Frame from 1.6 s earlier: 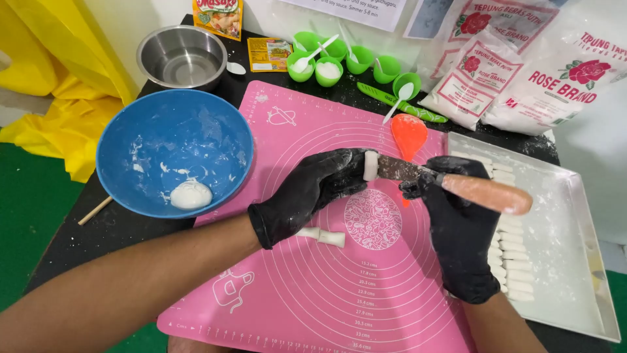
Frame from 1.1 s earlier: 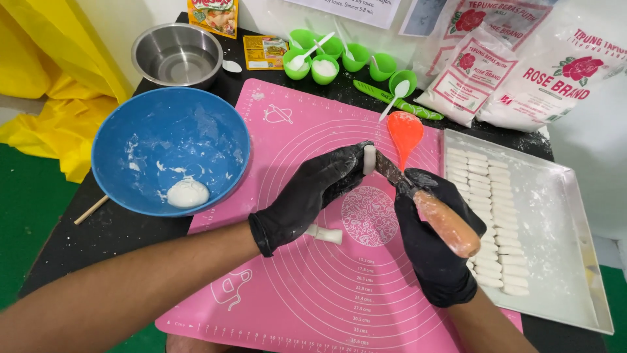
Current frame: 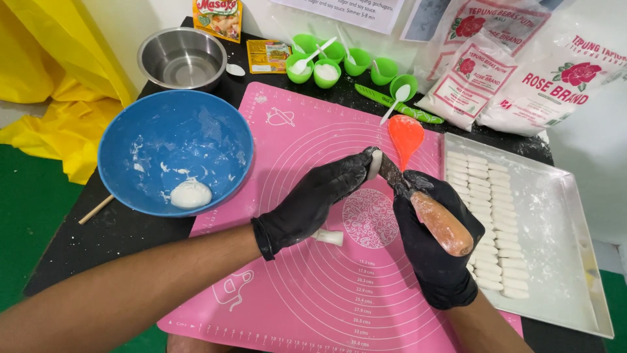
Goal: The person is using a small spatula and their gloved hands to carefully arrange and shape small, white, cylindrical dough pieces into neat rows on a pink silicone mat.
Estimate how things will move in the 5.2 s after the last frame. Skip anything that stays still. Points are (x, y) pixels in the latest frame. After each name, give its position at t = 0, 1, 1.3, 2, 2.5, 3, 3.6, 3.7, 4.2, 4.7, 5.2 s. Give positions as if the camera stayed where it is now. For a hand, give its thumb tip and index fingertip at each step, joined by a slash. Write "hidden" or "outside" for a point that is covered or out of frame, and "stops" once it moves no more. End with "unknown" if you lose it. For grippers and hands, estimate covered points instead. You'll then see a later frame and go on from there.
metal spatula with wooden handle: (419, 201) (437, 195) (444, 191) (461, 185) (471, 171) (441, 164) (438, 172) (435, 175) (425, 178) (426, 160) (426, 160)
small white cylindrical dough piece: (374, 164) (374, 170) (373, 174) (367, 176) (362, 171) (363, 171) (363, 170) (363, 171) (363, 172) (375, 189) (372, 181)
left hand: (359, 199)/(369, 160) (368, 209)/(379, 168) (371, 182)/(378, 167) (350, 249)/(370, 180) (340, 246)/(365, 183) (358, 174)/(363, 162) (358, 167)/(364, 159) (359, 170)/(363, 160) (359, 167)/(365, 157) (379, 196)/(382, 184) (368, 190)/(373, 175)
right hand: (396, 198)/(414, 188) (404, 191)/(428, 179) (410, 183)/(440, 173) (433, 176)/(452, 175) (447, 161)/(449, 160) (416, 170)/(434, 150) (409, 191)/(427, 154) (411, 198)/(426, 158) (414, 190)/(423, 168) (382, 195)/(386, 182) (380, 194)/(389, 181)

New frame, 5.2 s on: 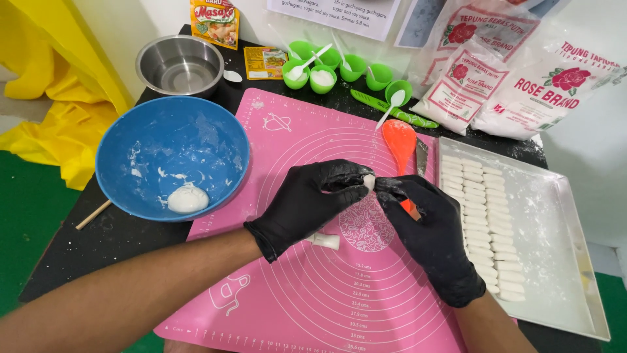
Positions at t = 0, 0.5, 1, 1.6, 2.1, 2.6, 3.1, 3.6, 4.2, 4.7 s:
small white cylindrical dough piece: (368, 183) (368, 183) (378, 191) (379, 195) (375, 199) (378, 187) (371, 186) (365, 204) (370, 202) (372, 202)
left hand: (365, 192)/(369, 178) (365, 181)/(368, 171) (367, 181)/(374, 164) (373, 188)/(387, 175) (372, 192)/(386, 175) (367, 189)/(383, 167) (362, 182)/(376, 157) (377, 178)/(384, 165) (381, 198)/(385, 162) (382, 203)/(384, 170)
right hand: (377, 196)/(385, 183) (370, 199)/(380, 173) (377, 199)/(386, 175) (374, 206)/(385, 179) (370, 210)/(383, 181) (384, 194)/(397, 176) (384, 199)/(394, 180) (362, 220)/(376, 176) stops

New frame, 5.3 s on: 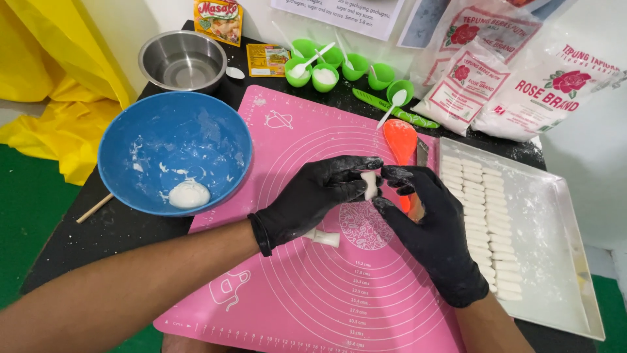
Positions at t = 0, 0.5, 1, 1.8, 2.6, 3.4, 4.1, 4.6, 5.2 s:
small white cylindrical dough piece: (369, 184) (374, 185) (374, 186) (377, 188) (376, 197) (374, 190) (374, 190) (370, 192) (367, 186)
left hand: (365, 183)/(371, 162) (365, 174)/(367, 166) (367, 175)/(374, 167) (372, 189)/(373, 176) (360, 185)/(362, 166) (366, 181)/(367, 161) (374, 191)/(375, 158) (375, 195)/(377, 172) (376, 194)/(375, 179)
right hand: (376, 201)/(387, 168) (373, 201)/(384, 182) (378, 199)/(389, 178) (379, 199)/(390, 179) (375, 207)/(385, 184) (377, 200)/(386, 178) stops

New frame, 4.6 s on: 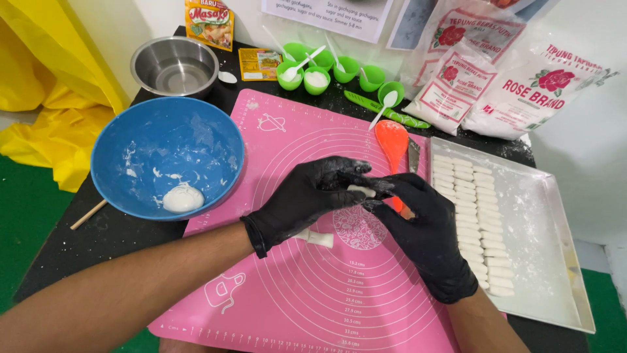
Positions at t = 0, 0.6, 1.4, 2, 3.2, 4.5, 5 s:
small white cylindrical dough piece: (362, 191) (358, 185) (357, 187) (363, 200) (372, 200) (379, 178) (385, 169)
left hand: (366, 193)/(368, 171) (367, 193)/(366, 178) (366, 190)/(368, 163) (364, 188)/(368, 164) (365, 194)/(372, 172) (356, 121)/(416, 131) (381, 83)/(450, 92)
right hand: (370, 202)/(377, 180) (369, 198)/(380, 178) (369, 199)/(384, 176) (365, 208)/(368, 182) (365, 210)/(376, 181) (378, 190)/(392, 171) (346, 229)/(361, 180)

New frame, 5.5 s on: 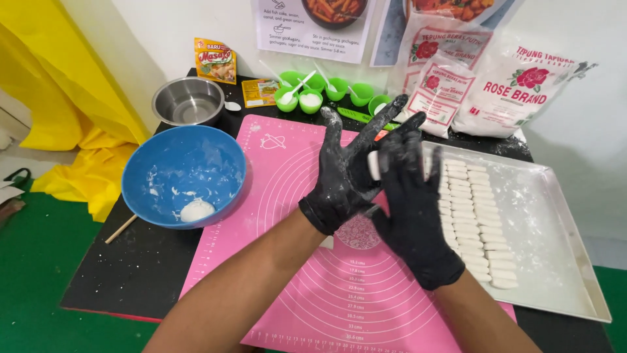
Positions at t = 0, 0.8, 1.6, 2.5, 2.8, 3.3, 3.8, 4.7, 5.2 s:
small white cylindrical dough piece: (374, 165) hidden (367, 165) (374, 181) (366, 168) (362, 166) (364, 169) (355, 167) (364, 164)
left hand: (338, 100)/(403, 98) (339, 110)/(392, 105) (333, 104)/(389, 104) (364, 114)/(406, 125) (334, 98)/(391, 92) (324, 109)/(384, 94) (324, 108)/(383, 95) (322, 110)/(384, 95) (319, 108)/(379, 92)
right hand: (357, 207)/(375, 151) (344, 228)/(354, 161) (366, 203)/(390, 144) (365, 199)/(385, 161) (348, 216)/(366, 151) (347, 212)/(360, 153) (358, 211)/(385, 146) (343, 231)/(351, 167) (365, 205)/(386, 146)

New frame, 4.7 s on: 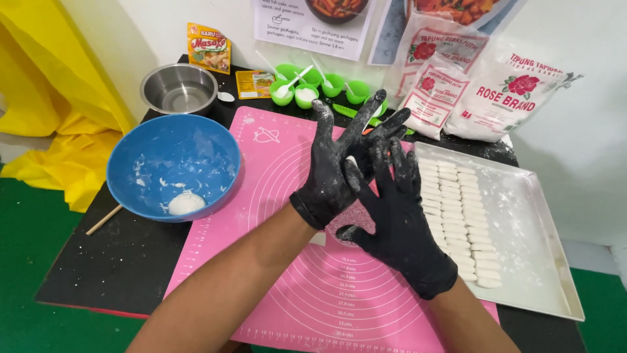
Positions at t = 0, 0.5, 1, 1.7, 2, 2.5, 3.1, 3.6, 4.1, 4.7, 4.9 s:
small white cylindrical dough piece: (352, 164) (361, 162) (360, 160) (347, 164) (350, 159) (353, 168) (365, 188) (360, 172) (357, 170) (354, 165) (360, 164)
left hand: (321, 105)/(383, 93) (318, 102)/(379, 90) (316, 99)/(375, 88) (311, 85)/(375, 78) (320, 90)/(377, 86) (321, 93)/(381, 91) (366, 114)/(401, 132) (326, 100)/(384, 99) (329, 94)/(388, 93) (325, 93)/(384, 89) (322, 93)/(382, 89)
right hand: (337, 228)/(348, 164) (361, 202)/(384, 145) (359, 197)/(394, 140) (329, 232)/(340, 170) (331, 230)/(342, 166) (362, 199)/(390, 152) (357, 213)/(375, 165) (357, 200)/(374, 157) (340, 219)/(358, 156) (332, 233)/(344, 169) (344, 212)/(362, 153)

